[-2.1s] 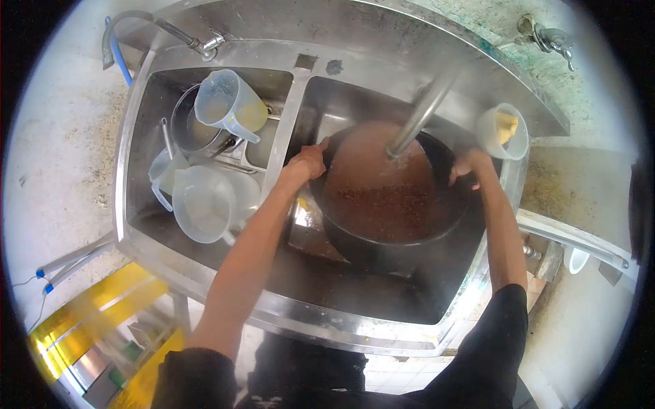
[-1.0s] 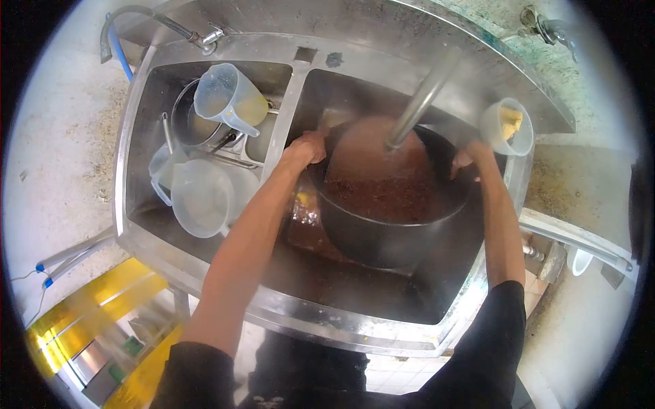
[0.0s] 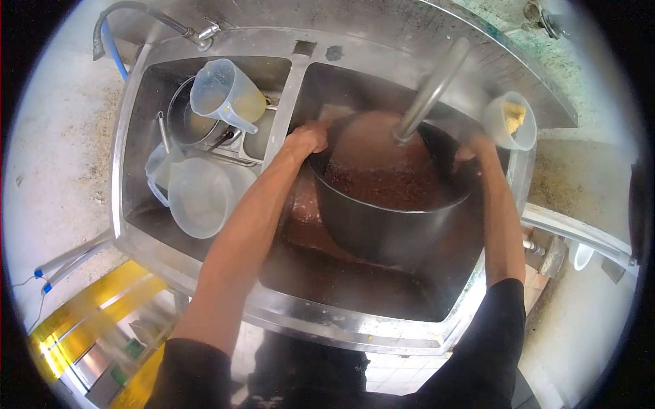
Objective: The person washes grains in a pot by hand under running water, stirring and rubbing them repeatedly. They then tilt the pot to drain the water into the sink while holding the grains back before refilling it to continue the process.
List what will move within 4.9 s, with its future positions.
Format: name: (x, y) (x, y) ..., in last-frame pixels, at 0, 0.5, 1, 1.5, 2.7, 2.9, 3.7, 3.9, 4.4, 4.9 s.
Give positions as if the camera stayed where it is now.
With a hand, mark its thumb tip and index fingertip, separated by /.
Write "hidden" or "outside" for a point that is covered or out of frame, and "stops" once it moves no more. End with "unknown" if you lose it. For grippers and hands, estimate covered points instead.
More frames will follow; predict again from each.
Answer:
reddish-brown grains: (384, 184) (386, 179) (387, 177) (388, 174) (388, 162) (388, 162) (387, 159) stops
left hand: (315, 142)/(326, 127) (320, 141)/(325, 131) (321, 139)/(326, 128) (320, 138)/(329, 125) (324, 132)/(329, 125) stops
right hand: (453, 174)/(465, 167) (455, 171)/(464, 162) (453, 160)/(460, 151) stops

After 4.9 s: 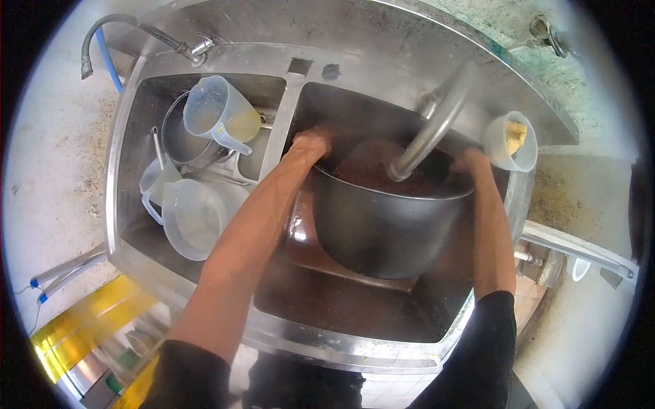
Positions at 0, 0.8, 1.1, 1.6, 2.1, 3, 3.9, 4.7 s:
large black pot: (389, 207) (390, 211) (384, 247) (373, 237) (373, 239) (373, 226) (367, 225) (366, 225)
reddish-brown grains: (385, 179) (385, 189) (379, 241) (380, 230) (380, 230) (378, 216) (371, 217) (372, 215)
left hand: (323, 153)/(323, 140) (321, 162)/(316, 150) (320, 217)/(312, 199) (411, 145)/(395, 130) (396, 109)/(387, 129) (340, 170)/(340, 160) (339, 171)/(343, 158) (340, 170)/(343, 155)
right hand: (451, 179)/(460, 166) (448, 180)/(458, 171) (449, 223)/(461, 216) (435, 232)/(446, 231) (438, 231)/(448, 231) (346, 213)/(350, 206) (350, 179)/(354, 175) (346, 241)/(343, 229)

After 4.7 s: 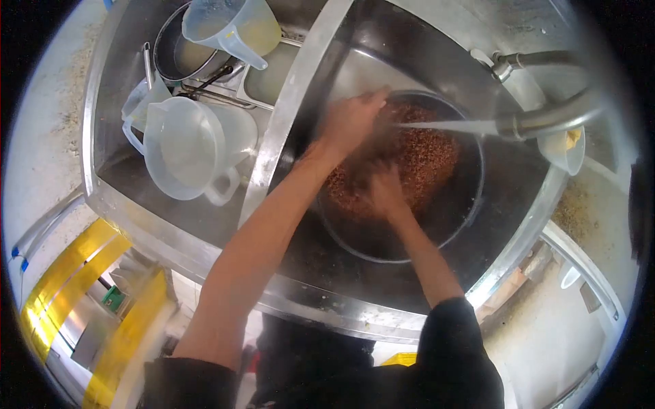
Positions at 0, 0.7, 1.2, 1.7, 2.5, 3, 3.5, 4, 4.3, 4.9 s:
large black pot: (399, 177) (397, 174) (397, 173) (400, 173) (399, 173) (405, 169) (408, 166) (400, 171) (391, 172) (387, 173)
left hand: (380, 105)/(386, 89) (377, 108)/(388, 91) (377, 109)/(387, 90) (379, 107)/(387, 90) (381, 111)/(391, 90) (384, 107)/(392, 87) (384, 107)/(393, 85) (367, 114)/(378, 90) (363, 117)/(376, 90) (367, 123)/(377, 93)
right hand: (361, 187)/(359, 172) (370, 146)/(375, 128) (398, 127)/(413, 127) (368, 146)/(373, 126) (343, 194)/(341, 178) (375, 153)/(375, 136) (414, 166)/(425, 152) (397, 155)/(408, 142) (368, 151)/(376, 134) (380, 170)/(385, 155)

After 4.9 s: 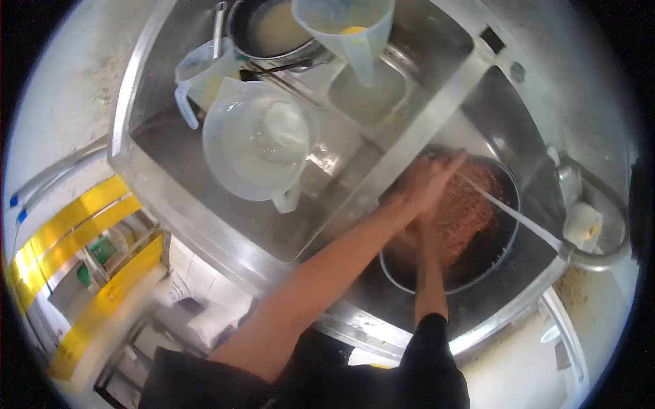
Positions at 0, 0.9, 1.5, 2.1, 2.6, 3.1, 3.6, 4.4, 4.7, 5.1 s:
large black pot: (448, 223) (462, 230) (460, 230) (461, 230) (461, 228) (459, 229) (456, 232) stops
reddish-brown grains: (448, 210) (437, 213) (434, 214) (433, 214) (438, 210) (440, 216) (431, 210) (437, 212) (424, 210) (437, 215)
right hand: (429, 208)/(438, 196) (438, 203)/(453, 192) (401, 189)/(404, 178) (444, 193)/(469, 176) (432, 239)/(454, 238) (483, 202)/(482, 196) (417, 231)/(430, 217) (433, 231)/(439, 208) (434, 155)/(438, 142) (411, 252)/(408, 221)

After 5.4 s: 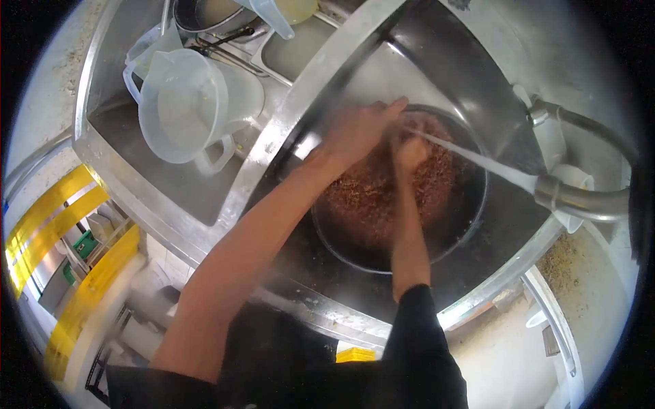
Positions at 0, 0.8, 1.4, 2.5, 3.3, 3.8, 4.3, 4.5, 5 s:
left hand: (381, 121)/(399, 102) (382, 120)/(400, 102) (381, 122)/(400, 102) (388, 119)/(398, 103) stops
right hand: (391, 137)/(402, 128) (338, 217)/(337, 190) (360, 178)/(374, 155) (381, 197)/(399, 195) (392, 195)/(399, 188) (392, 199)/(398, 186) (389, 198)/(393, 183) (409, 139)/(416, 127) (389, 195)/(391, 173)

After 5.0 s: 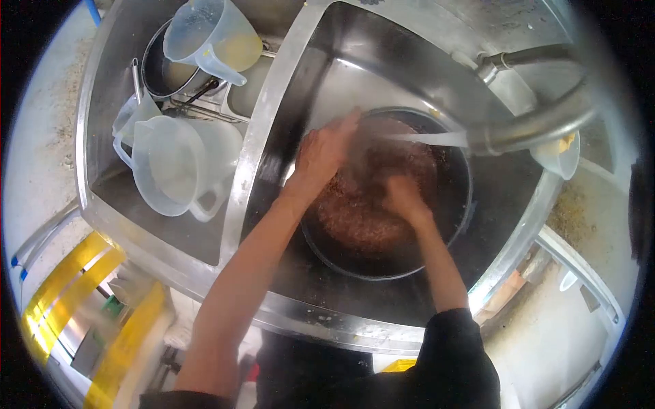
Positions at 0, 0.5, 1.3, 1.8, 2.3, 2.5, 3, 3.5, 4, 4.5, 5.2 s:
large black pot: (386, 193) (390, 194) (397, 196) (392, 196) (387, 195) (388, 195) (386, 195) (381, 196) (376, 198) (374, 202) (371, 204)
right hand: (378, 202)/(375, 181) (331, 215)/(326, 197) (360, 219)/(355, 201) (356, 164)/(373, 146) (402, 182)/(413, 153) (364, 158)/(370, 139) (367, 210)/(395, 196) (393, 208)/(416, 189) (394, 149)/(379, 143) (350, 221)/(357, 208) (379, 168)/(370, 166)

